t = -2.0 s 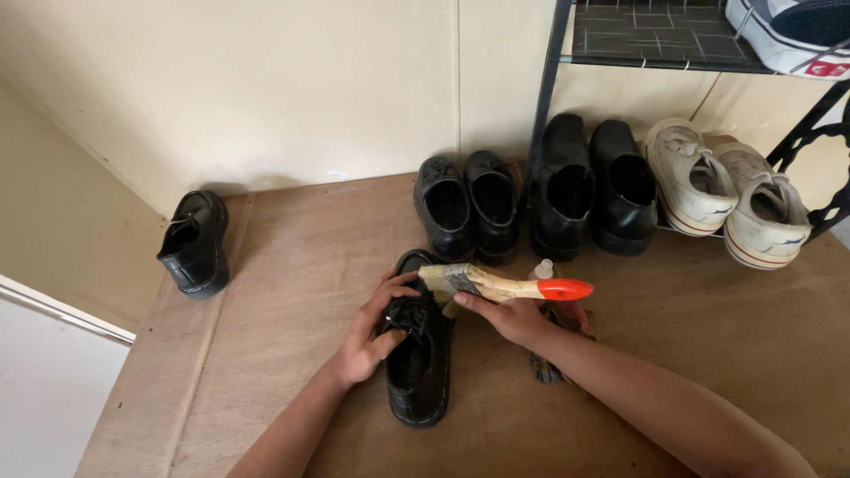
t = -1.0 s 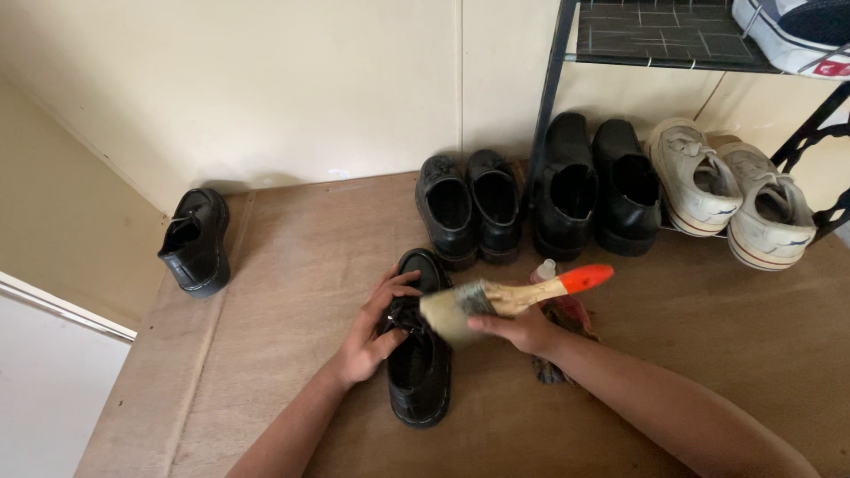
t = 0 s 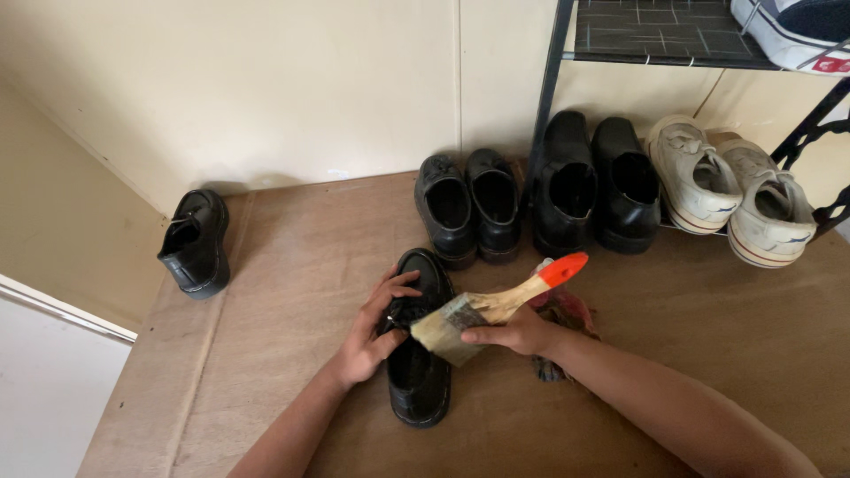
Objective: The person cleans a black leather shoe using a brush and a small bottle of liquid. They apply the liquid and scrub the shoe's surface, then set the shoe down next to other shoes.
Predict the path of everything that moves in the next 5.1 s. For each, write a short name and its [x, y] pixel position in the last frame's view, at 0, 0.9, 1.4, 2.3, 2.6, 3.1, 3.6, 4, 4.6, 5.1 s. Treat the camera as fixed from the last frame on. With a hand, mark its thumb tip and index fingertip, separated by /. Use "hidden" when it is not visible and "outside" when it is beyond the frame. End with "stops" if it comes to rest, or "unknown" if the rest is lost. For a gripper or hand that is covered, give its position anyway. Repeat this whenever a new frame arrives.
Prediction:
black lace-up leather shoe: [420, 343] [421, 344] [422, 342] [422, 340] [421, 342] [422, 339] [421, 341] [420, 339] [429, 368] [430, 372]
wooden paintbrush with orange tip: [495, 307] [501, 303] [496, 289] [497, 281] [495, 291] [492, 285] [496, 322] [497, 303] [498, 314] [486, 318]
left hand: [401, 339]/[416, 296] [402, 338]/[417, 296] [404, 337]/[420, 298] [404, 337]/[422, 298] [406, 338]/[423, 297] [406, 335]/[415, 293] [404, 333]/[417, 293] [401, 335]/[412, 298] [408, 362]/[424, 327] [414, 363]/[413, 282]
right hand: [467, 338]/[452, 317] [468, 331]/[457, 311] [460, 302]/[460, 284] [463, 301]/[461, 276] [464, 321]/[448, 301] [457, 308]/[454, 287] [449, 344]/[431, 311] [454, 321]/[438, 293] [451, 344]/[431, 314] [456, 339]/[441, 313]

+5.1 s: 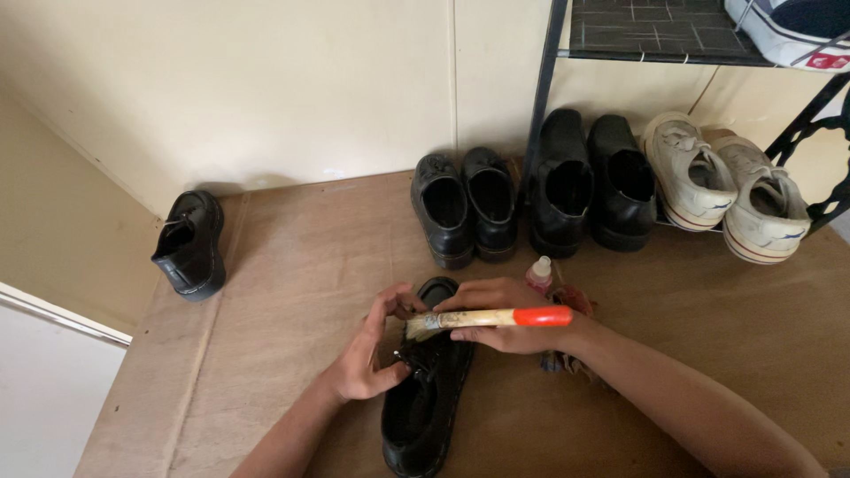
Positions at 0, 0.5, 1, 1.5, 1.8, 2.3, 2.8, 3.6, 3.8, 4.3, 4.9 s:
black lace-up leather shoe: [428, 374] [428, 374] [429, 375] [427, 374] [429, 375] [429, 373] [429, 373] [429, 376] [429, 374] [430, 357] [421, 368]
wooden paintbrush with orange tip: [483, 319] [477, 331] [482, 328] [483, 342] [482, 325] [477, 332] [481, 305] [464, 315] [462, 317] [496, 373] [493, 301]
left hand: [412, 365]/[409, 284] [409, 370]/[424, 290] [409, 370]/[416, 294] [409, 367]/[420, 294] [409, 371]/[422, 295] [410, 371]/[424, 292] [409, 369]/[425, 286] [415, 373]/[423, 286] [412, 372]/[424, 282] [404, 357]/[433, 319] [382, 346]/[418, 311]
right hand: [454, 341]/[437, 315] [460, 338]/[438, 304] [464, 333]/[440, 303] [460, 353]/[424, 328] [473, 330]/[442, 305] [455, 357]/[434, 324] [459, 319]/[443, 291] [467, 330]/[449, 281] [468, 341]/[446, 292] [473, 404]/[415, 366] [469, 309]/[434, 264]

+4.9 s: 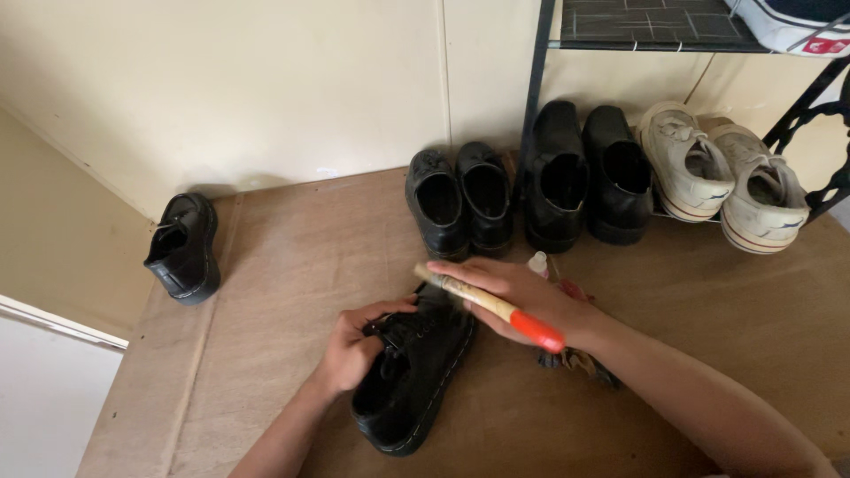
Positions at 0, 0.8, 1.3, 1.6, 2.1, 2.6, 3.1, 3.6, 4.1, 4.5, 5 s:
black lace-up leather shoe: [416, 368] [419, 354] [406, 367] [414, 366] [410, 367] [409, 356] [411, 368] [417, 368] [410, 374] [412, 349] [416, 366]
wooden paintbrush with orange tip: [486, 300] [480, 409] [483, 314] [478, 307] [469, 362] [474, 398] [477, 330] [471, 313] [456, 386] [471, 389] [474, 301]
right hand: [462, 308]/[425, 264] [449, 440]/[396, 396] [455, 326]/[425, 287] [465, 310]/[428, 268] [454, 370]/[408, 323] [435, 424]/[392, 396] [451, 346]/[419, 306] [468, 318]/[429, 273] [441, 398]/[397, 337] [431, 414]/[388, 373] [463, 309]/[435, 266]

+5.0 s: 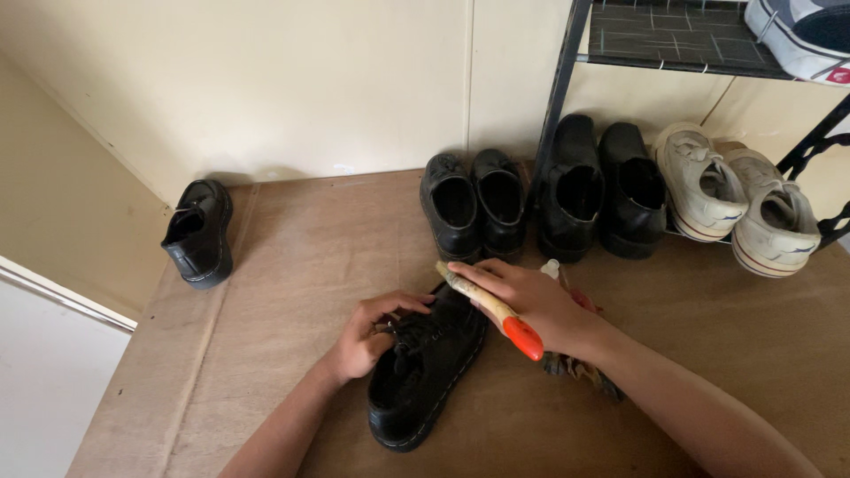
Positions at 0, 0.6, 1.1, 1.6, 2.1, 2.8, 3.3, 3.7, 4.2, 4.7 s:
black lace-up leather shoe: [425, 362] [423, 349] [424, 363] [423, 364] [423, 345] [416, 359] [408, 350] [407, 318] [396, 327] [379, 309]
wooden paintbrush with orange tip: [487, 301] [483, 392] [483, 302] [461, 350] [470, 376] [497, 318] [494, 311] [485, 332] [482, 319] [492, 322]
left hand: [385, 342]/[423, 314] [383, 340]/[421, 315] [383, 344]/[423, 315] [385, 342]/[417, 312] [383, 341]/[420, 314] [374, 335]/[404, 305] [366, 335]/[396, 305] [359, 325]/[387, 295] [356, 321]/[382, 292] [338, 301]/[357, 279]
right hand: [476, 309]/[451, 264] [450, 419]/[409, 370] [472, 309]/[448, 261] [460, 362]/[421, 307] [441, 396]/[405, 350] [461, 323]/[449, 287] [459, 320]/[446, 288] [452, 347]/[436, 311] [449, 333]/[432, 301] [455, 322]/[455, 280]

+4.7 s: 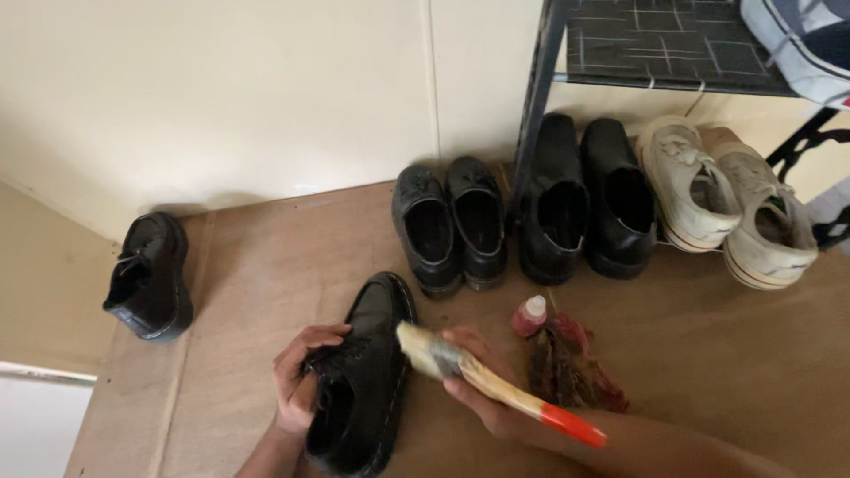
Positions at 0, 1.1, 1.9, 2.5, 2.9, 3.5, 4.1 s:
black lace-up leather shoe: [365, 374] [381, 341] [384, 374] [386, 379] [391, 382] [390, 385] [391, 376]
wooden paintbrush with orange tip: [491, 385] [487, 384] [472, 365] [492, 365] [490, 377] [491, 376] [485, 401]
left hand: [318, 372]/[338, 342] [333, 362]/[354, 328] [350, 355]/[363, 325] [348, 368]/[367, 327] [354, 371]/[373, 329] stops
right hand: [450, 386]/[447, 337] [454, 391]/[445, 355] [438, 383]/[416, 345] [458, 375]/[451, 329] [447, 391]/[429, 343] [459, 389]/[443, 346] [452, 425]/[426, 378]

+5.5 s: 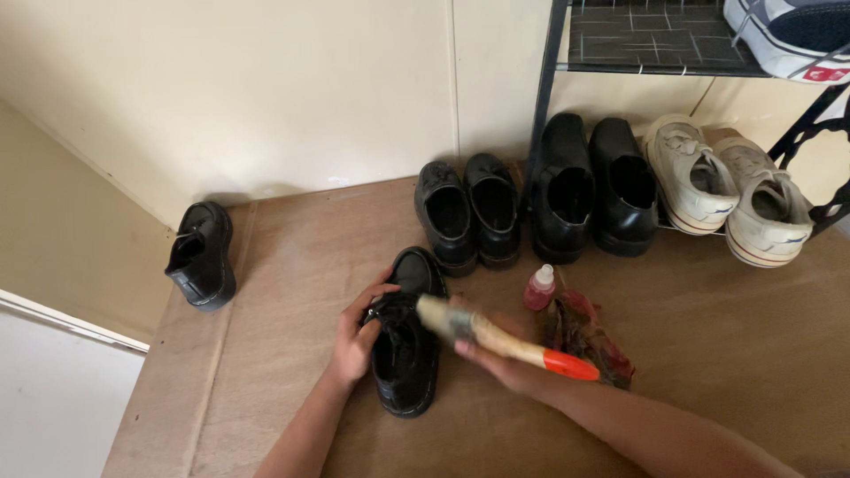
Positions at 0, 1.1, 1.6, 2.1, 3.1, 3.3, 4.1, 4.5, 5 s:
black lace-up leather shoe: [408, 335] [412, 328] [407, 321] stops
wooden paintbrush with orange tip: [501, 343] [499, 348] [496, 337] [495, 357] [500, 335] [491, 345] [506, 338] [492, 360] [495, 376]
right hand: [457, 348]/[452, 308] [456, 352]/[443, 318] [455, 334]/[450, 298] [454, 374]/[440, 339] [455, 344]/[448, 345] [457, 367]/[442, 359] [462, 338]/[457, 337] [455, 381]/[431, 353] [452, 393]/[433, 356]

